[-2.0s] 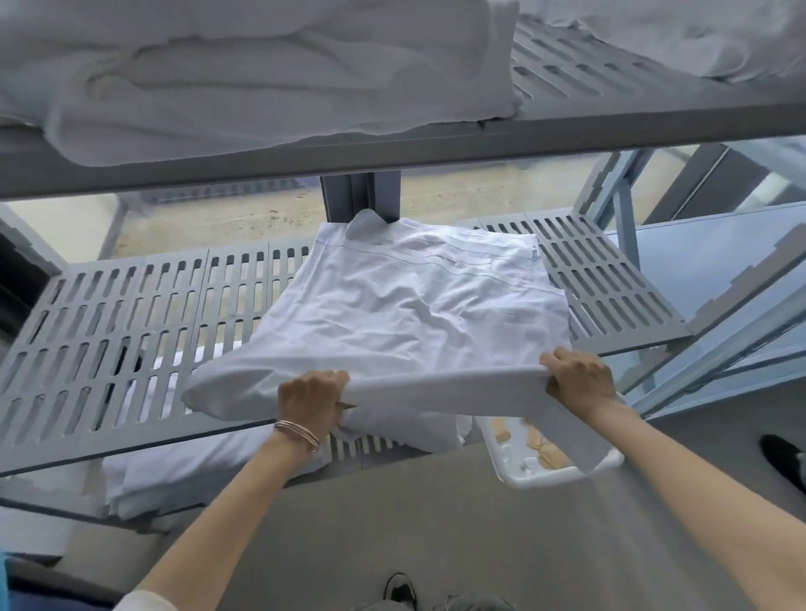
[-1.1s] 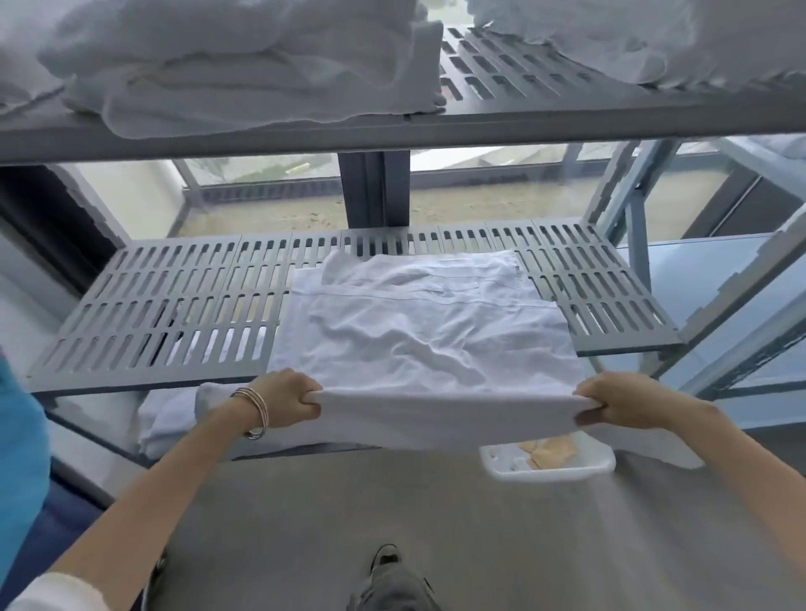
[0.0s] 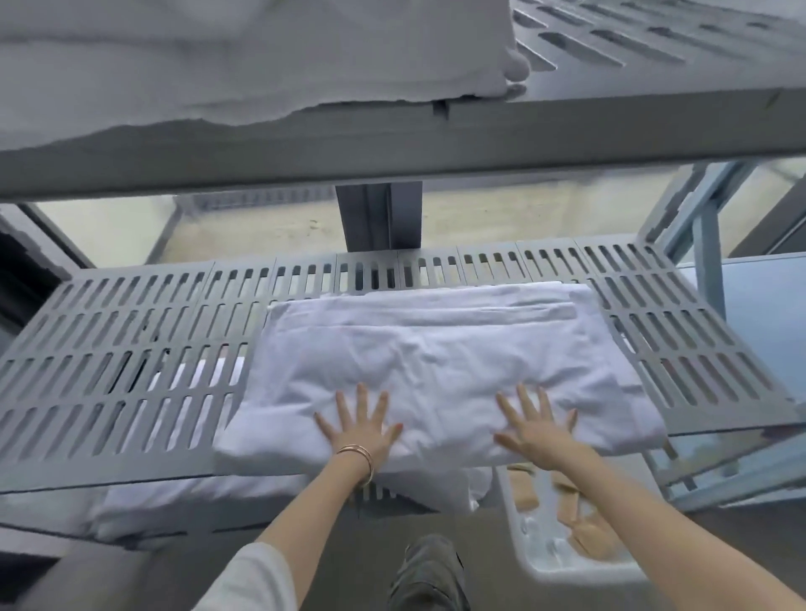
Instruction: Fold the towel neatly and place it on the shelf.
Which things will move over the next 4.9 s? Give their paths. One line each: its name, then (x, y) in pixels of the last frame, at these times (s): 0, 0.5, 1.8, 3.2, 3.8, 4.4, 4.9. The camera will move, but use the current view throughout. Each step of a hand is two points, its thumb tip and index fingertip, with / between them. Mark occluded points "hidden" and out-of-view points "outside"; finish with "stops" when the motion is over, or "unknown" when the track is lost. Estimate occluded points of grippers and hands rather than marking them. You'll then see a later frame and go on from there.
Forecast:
large white towel: (438, 375) (436, 376) (411, 374) (364, 413) (360, 414) (387, 483) outside
left hand: (400, 422)/(383, 391) (382, 466)/(394, 401) (331, 452)/(377, 428) (364, 573)/(367, 498) (369, 584)/(378, 522) outside outside
right hand: (494, 432)/(500, 394) (491, 455)/(484, 391) (568, 537)/(522, 456) (512, 468)/(485, 457) (509, 485)/(478, 482) outside/(536, 586) outside

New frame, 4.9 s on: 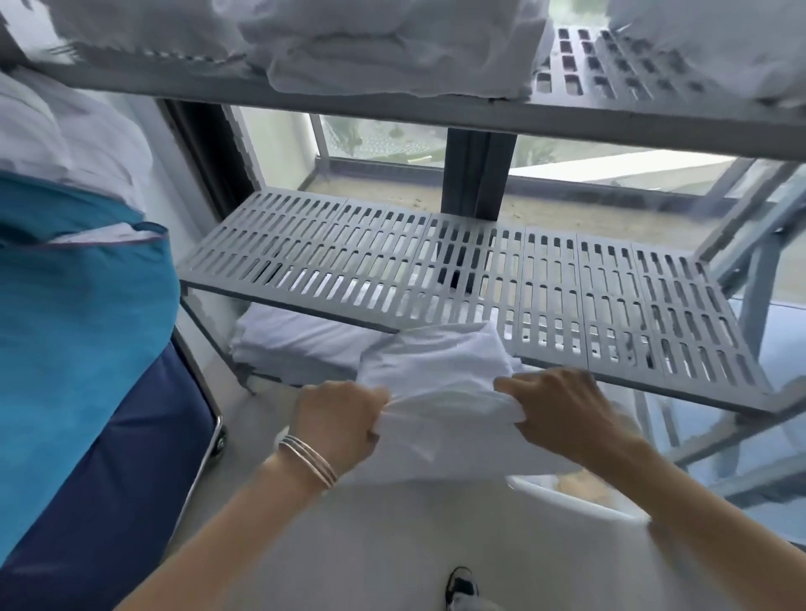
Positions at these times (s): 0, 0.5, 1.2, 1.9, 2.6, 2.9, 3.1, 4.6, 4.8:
large white towel: (441, 403) (472, 417) (461, 285) (440, 280) (434, 284) (442, 312) (435, 316) (420, 279) (418, 279)
left hand: (368, 437)/(372, 410) (362, 371)/(380, 336) (390, 251)/(398, 236) (388, 183)/(395, 183) (430, 285)/(439, 265) (414, 339)/(418, 326) (378, 347)/(382, 325) (380, 258)/(351, 239) (374, 257)/(371, 241)
right hand: (531, 429)/(510, 405) (528, 343)/(525, 330) (500, 243)/(499, 240) (468, 197)/(465, 197) (451, 191)/(442, 193) (478, 284)/(460, 278) (476, 300)/(458, 294) (458, 271)/(455, 247) (429, 280)/(421, 245)

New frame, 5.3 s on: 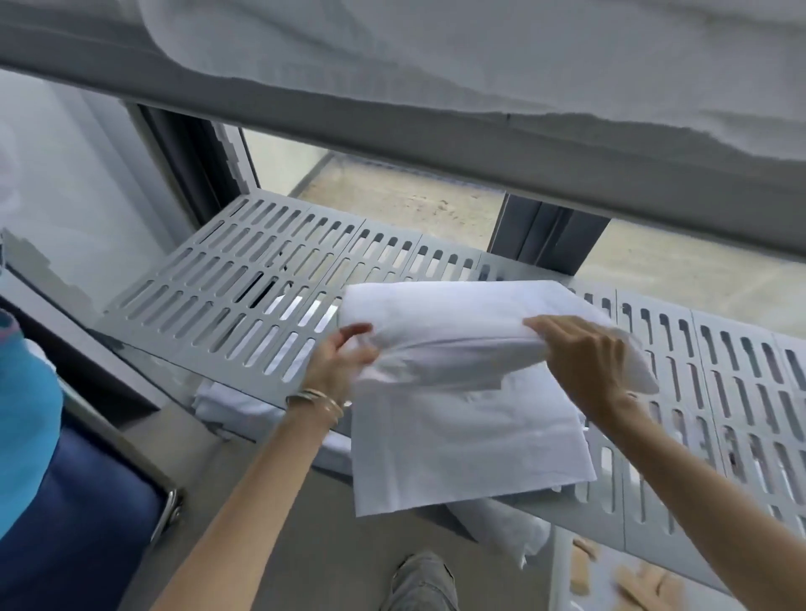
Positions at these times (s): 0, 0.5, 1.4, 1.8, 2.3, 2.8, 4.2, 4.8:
large white towel: (469, 384) (462, 423) (436, 374) (417, 397) (428, 401) (420, 381) (419, 382) (322, 474)
left hand: (382, 357)/(375, 334) (377, 481)/(363, 453) (364, 367)/(322, 356) (485, 516)/(469, 528) (456, 471)/(470, 438) (374, 373)/(374, 344) (356, 419)/(389, 406) (266, 537)/(264, 493)
right hand: (558, 333)/(533, 326) (550, 556)/(536, 481) (452, 423)/(443, 374) (491, 452)/(491, 421) (476, 588)/(462, 489) (510, 467)/(517, 398) (457, 470)/(460, 431) (419, 523)/(405, 460)

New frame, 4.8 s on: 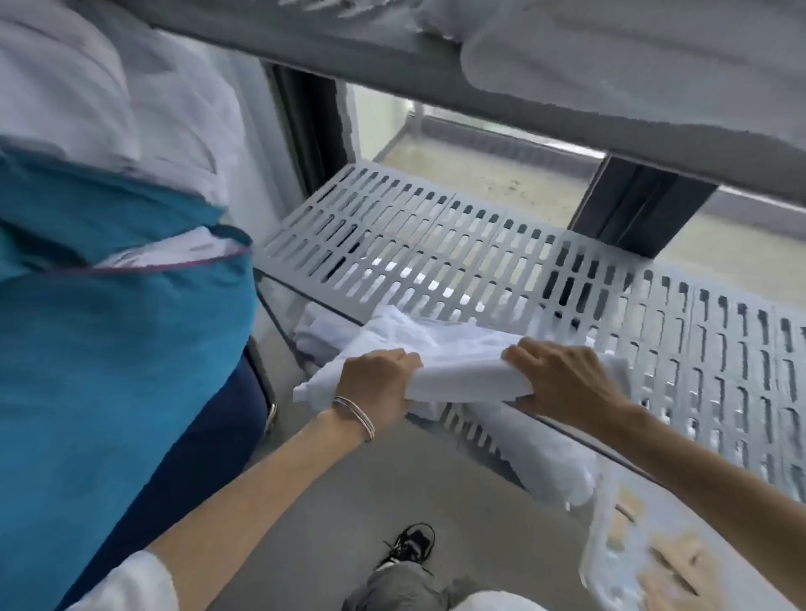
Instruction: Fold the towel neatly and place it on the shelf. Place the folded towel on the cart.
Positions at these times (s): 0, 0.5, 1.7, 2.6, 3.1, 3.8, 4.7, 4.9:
large white towel: (453, 365) outside hidden hidden hidden hidden hidden hidden
left hand: (415, 398)/(413, 371) outside unknown
right hand: (520, 408)/(515, 363) (403, 598)/(358, 558) unknown

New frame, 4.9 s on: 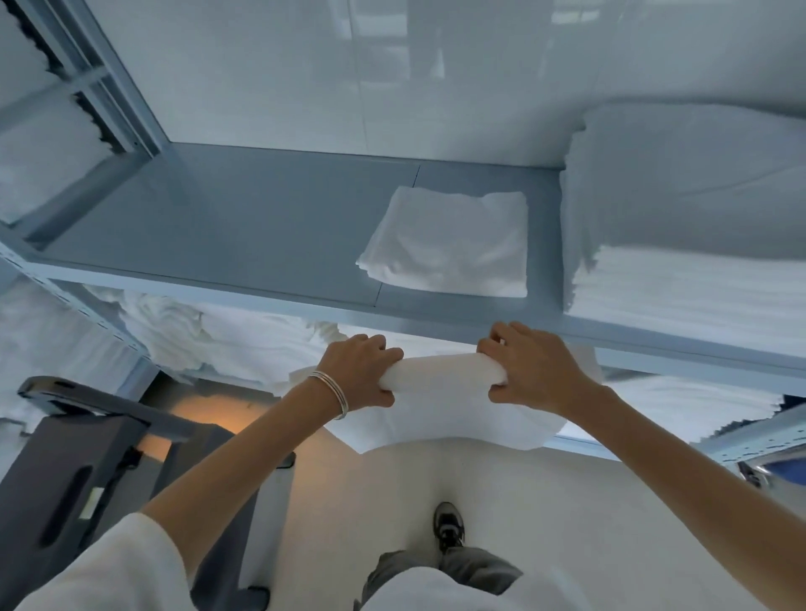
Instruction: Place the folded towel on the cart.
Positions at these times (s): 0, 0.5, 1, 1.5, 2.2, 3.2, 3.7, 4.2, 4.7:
large white towel: (443, 397) (447, 181) (455, 232) (449, 225) (444, 215) (474, 248) (569, 378) outside outside
folded white towel: (450, 242) (450, 242) hidden hidden hidden (456, 279) (527, 420) outside outside
left hand: (395, 388)/(395, 355) (376, 167)/(381, 129) (394, 288)/(413, 270) (391, 237)/(407, 235) (406, 293)/(411, 244) (388, 285)/(430, 232) (481, 366)/(531, 329) (716, 603)/(782, 603) outside
right hand: (490, 389)/(483, 354) (513, 171)/(514, 134) (500, 300)/(487, 274) (485, 303)/(472, 250) (475, 285)/(476, 250) (507, 330)/(521, 280) (619, 463)/(642, 431) outside outside

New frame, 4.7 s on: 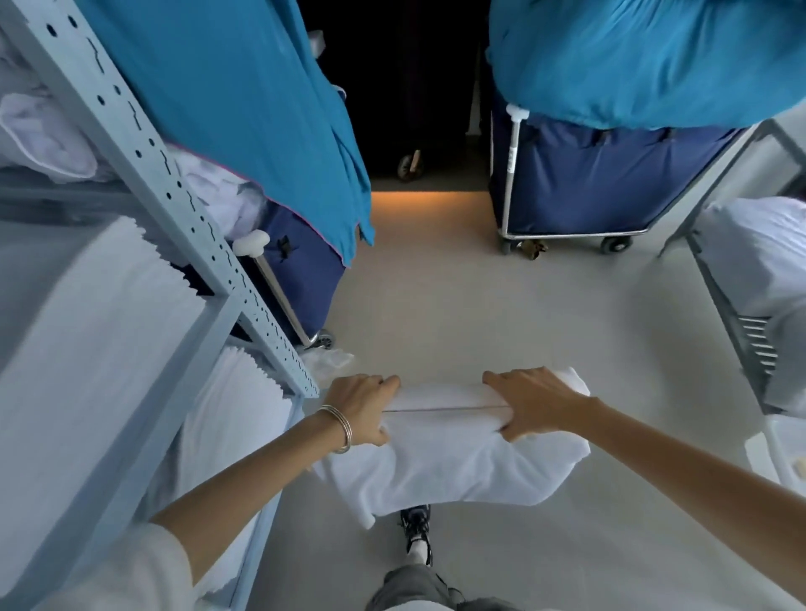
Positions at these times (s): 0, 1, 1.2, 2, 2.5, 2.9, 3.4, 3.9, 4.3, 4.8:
large white towel: (445, 397) (459, 221) (461, 198) (427, 124) (420, 85) (408, 56) (386, 37) (372, 29) (360, 12) outside
folded white towel: (445, 454) (459, 251) (461, 221) (428, 144) (422, 106) (411, 75) (388, 54) (376, 44) (364, 24) (345, 7)
left hand: (384, 426)/(389, 388) (419, 239)/(420, 218) (422, 218)/(423, 199) (397, 138)/(400, 124) (393, 98)/(395, 86) (384, 70)/(385, 58) (365, 50)/(366, 39) (355, 41)/(354, 32) (345, 23)/(343, 13) (328, 3)/outside
right hand: (506, 429)/(494, 392) (499, 237)/(493, 219) (501, 208)/(492, 190) (456, 133)/(453, 120) (445, 89)/(437, 80) (432, 61)/(427, 51) (407, 43)/(404, 32) (394, 34)/(392, 26) (379, 17)/(378, 8) (359, 0)/outside

